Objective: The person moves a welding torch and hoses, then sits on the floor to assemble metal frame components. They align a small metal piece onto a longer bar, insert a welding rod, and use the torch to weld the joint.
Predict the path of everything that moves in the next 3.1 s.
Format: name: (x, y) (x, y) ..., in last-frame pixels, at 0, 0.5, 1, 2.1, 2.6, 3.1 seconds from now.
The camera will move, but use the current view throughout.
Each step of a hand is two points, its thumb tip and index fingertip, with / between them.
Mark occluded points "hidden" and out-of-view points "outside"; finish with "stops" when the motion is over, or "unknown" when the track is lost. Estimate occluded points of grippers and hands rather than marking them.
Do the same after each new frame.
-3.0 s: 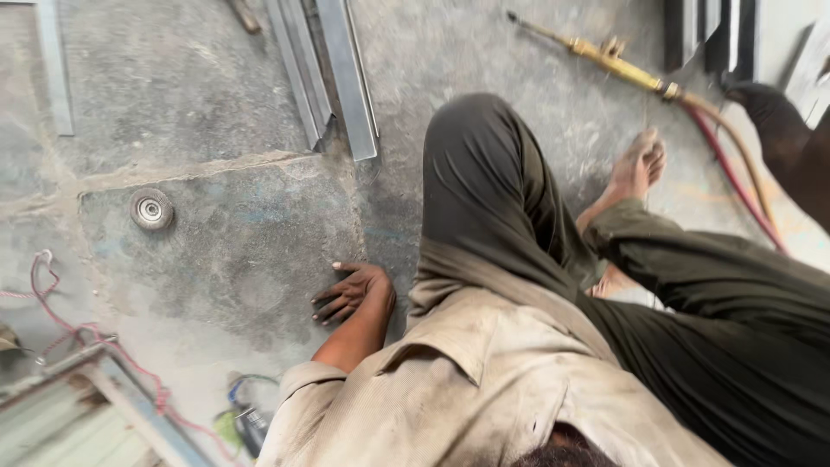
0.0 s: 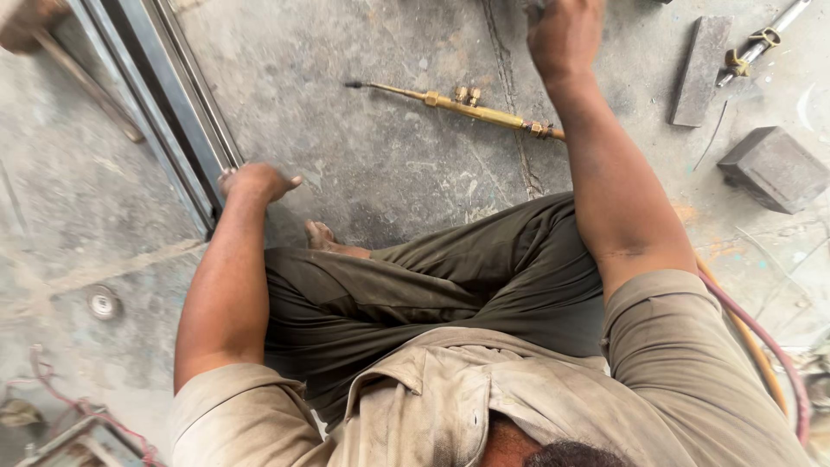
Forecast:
brass welding torch with hoses: (486, 114) (486, 114) (486, 114) (486, 114) (496, 113) (526, 181)
rusty steel bar: hidden hidden hidden (316, 120) (313, 100) (331, 136)
bundle of long steel channels: (156, 97) (144, 180) stops
left hand: (304, 178)/(267, 176) (265, 151)/(228, 169) (359, 140)/(336, 114) (335, 121)/(336, 77) (317, 93)/(327, 56) (360, 158)/(358, 107)

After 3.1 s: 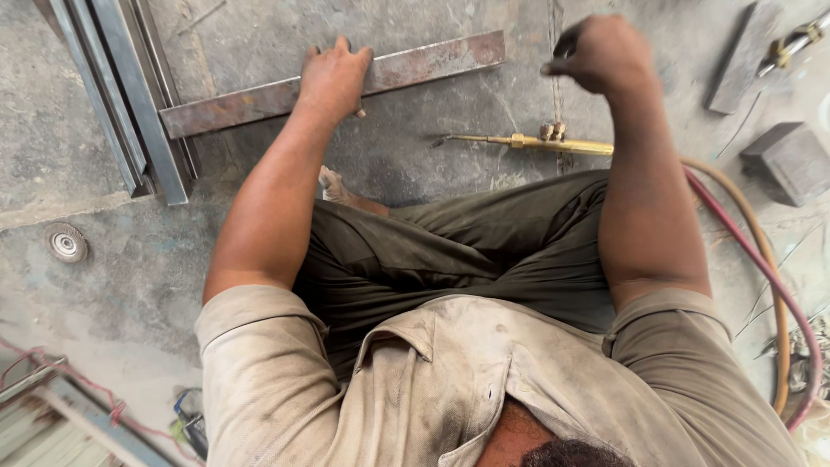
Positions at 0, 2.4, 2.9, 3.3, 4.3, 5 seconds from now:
rusty steel bar: (335, 84) (321, 98) stops
small silver metal piece: hidden (438, 72) (456, 76) (459, 78) (461, 97) (464, 100)
left hand: (362, 112)/(364, 55) (420, 70)/(431, 43) (455, 79)/(440, 65) (440, 99)/(435, 69) (444, 109)/(443, 86) (448, 115)/(448, 92)
right hand: (542, 74)/(560, 56) (510, 70)/(524, 39) (504, 77)/(514, 45) (477, 92)/(481, 56) (483, 102)/(484, 76) (486, 108)/(490, 85)

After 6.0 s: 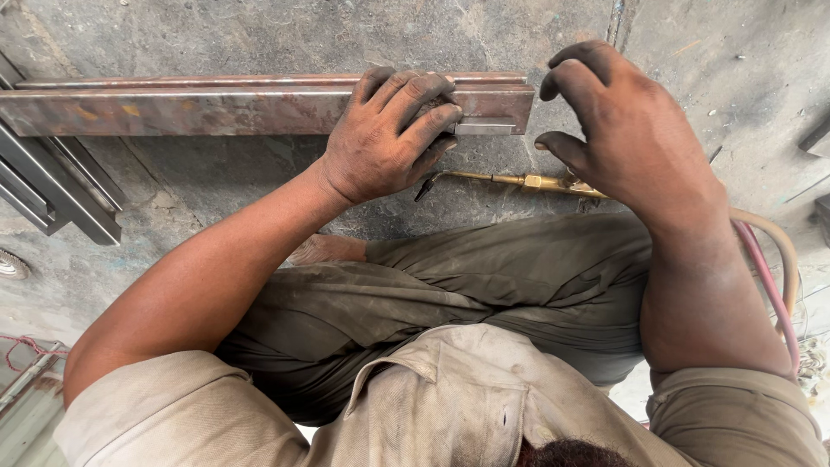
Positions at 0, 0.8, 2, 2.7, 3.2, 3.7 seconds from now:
rusty steel bar: (270, 108) (257, 107) (286, 115) stops
small silver metal piece: (482, 127) (483, 127) (492, 160) stops
left hand: (454, 143)/(455, 111) (457, 140)/(456, 109) (439, 288)/(437, 277) (455, 274)/(453, 264) (444, 289)/(442, 277) (512, 367)/(525, 350)
right hand: (540, 140)/(555, 91) (511, 141)/(516, 96) unknown

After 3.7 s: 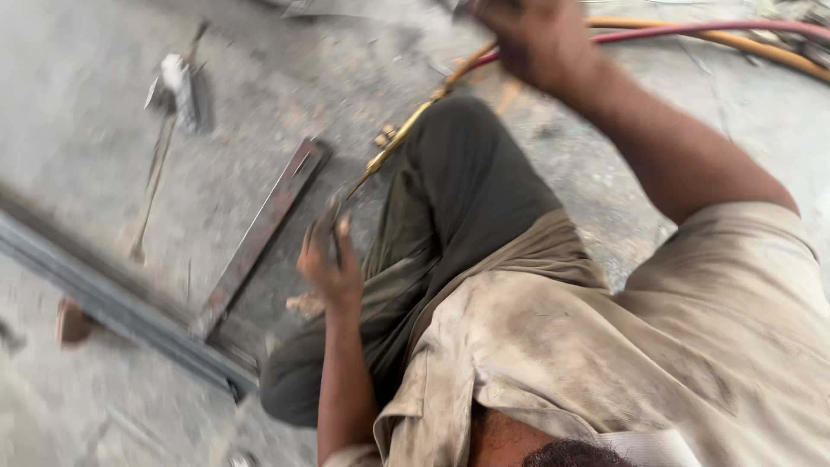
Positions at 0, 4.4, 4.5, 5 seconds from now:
thin welding rod: hidden (262, 303) (206, 301) (243, 237)
left hand: (342, 220)/(333, 204) (127, 320)/(130, 316) (126, 325)/(130, 319) (257, 243)/(259, 205)

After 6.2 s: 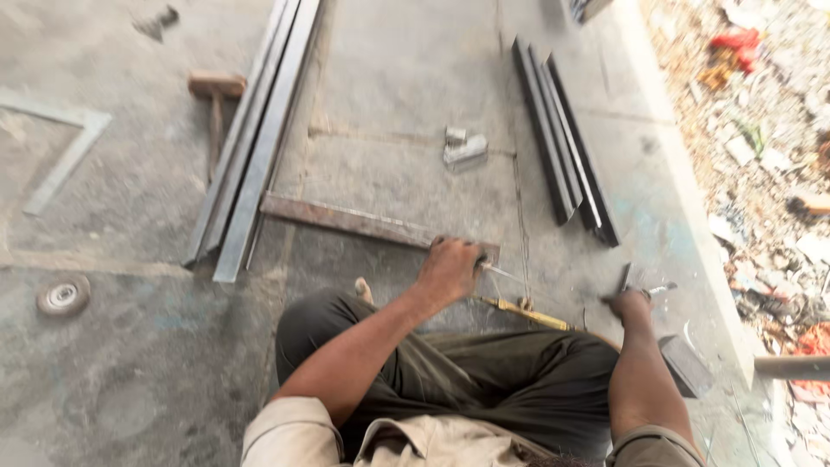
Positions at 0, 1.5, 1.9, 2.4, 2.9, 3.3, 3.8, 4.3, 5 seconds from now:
brass welding torch with hoses: (534, 315) (521, 308) (521, 307) (540, 282) (503, 345) (507, 282) (475, 312) (471, 324) (474, 330)
thin welding rod: (486, 266) (450, 195) (418, 174) (346, 131) (309, 164) (340, 167) (397, 199) (446, 227) (446, 230)
chrome spark lighter: (652, 291) (427, 188) (392, 174) (314, 157) (286, 171) (342, 173) (395, 190) (436, 212) (442, 200)
left hand: (481, 271)/(477, 259) (450, 199)/(431, 192) (417, 170)/(419, 182) (345, 138)/(365, 150) (302, 147)/(328, 160) (352, 158)/(366, 175) (402, 187)/(395, 194) (456, 226)/(439, 231) (461, 221)/(451, 221)
right hand: (593, 290)/(623, 287) (516, 320)/(525, 301) (523, 314)/(530, 286) (531, 289)/(535, 270) (497, 339)/(496, 327) (508, 264)/(501, 257) (469, 323)/(466, 289) (464, 336)/(465, 298) (459, 338)/(467, 293)

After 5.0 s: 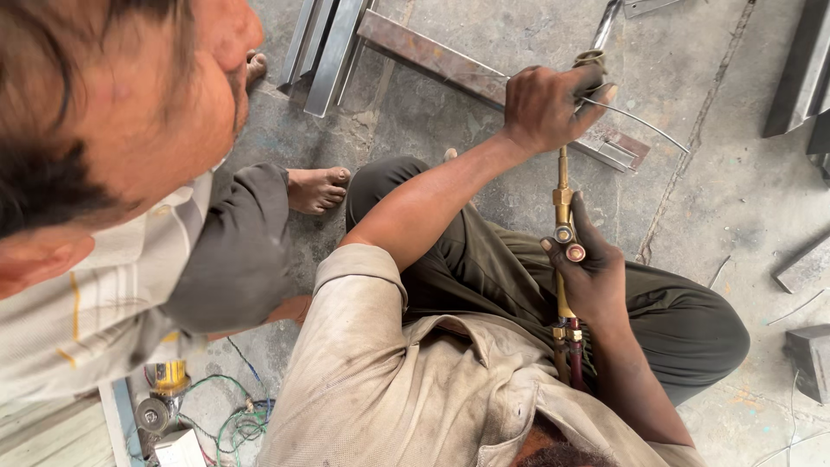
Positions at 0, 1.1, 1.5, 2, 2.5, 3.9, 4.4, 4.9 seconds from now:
brass welding torch with hoses: (564, 246) (566, 252) (591, 241) (703, 235) (592, 264) (598, 299) (600, 293) (600, 285)
thin welding rod: (584, 100) (580, 105) (574, 78) (537, 198) (522, 204) stops
chrome spark lighter: (594, 54) (593, 57) (569, 19) (569, 201) hidden (561, 201) stops
left hand: (611, 94)/(595, 89) (607, 98)/(594, 92) (599, 69)/(580, 62) (565, 241)/(560, 229) (585, 209)/(592, 206) (598, 267)/(588, 258) (606, 258)/(595, 252) (591, 249)/(594, 246)
right hand: (544, 245)/(577, 195) (547, 255)/(573, 203) (582, 243)/(611, 195) (702, 219)/(728, 191) (583, 255)/(581, 248) (572, 326)/(580, 317) (573, 316)/(585, 317) (598, 298)/(609, 278)

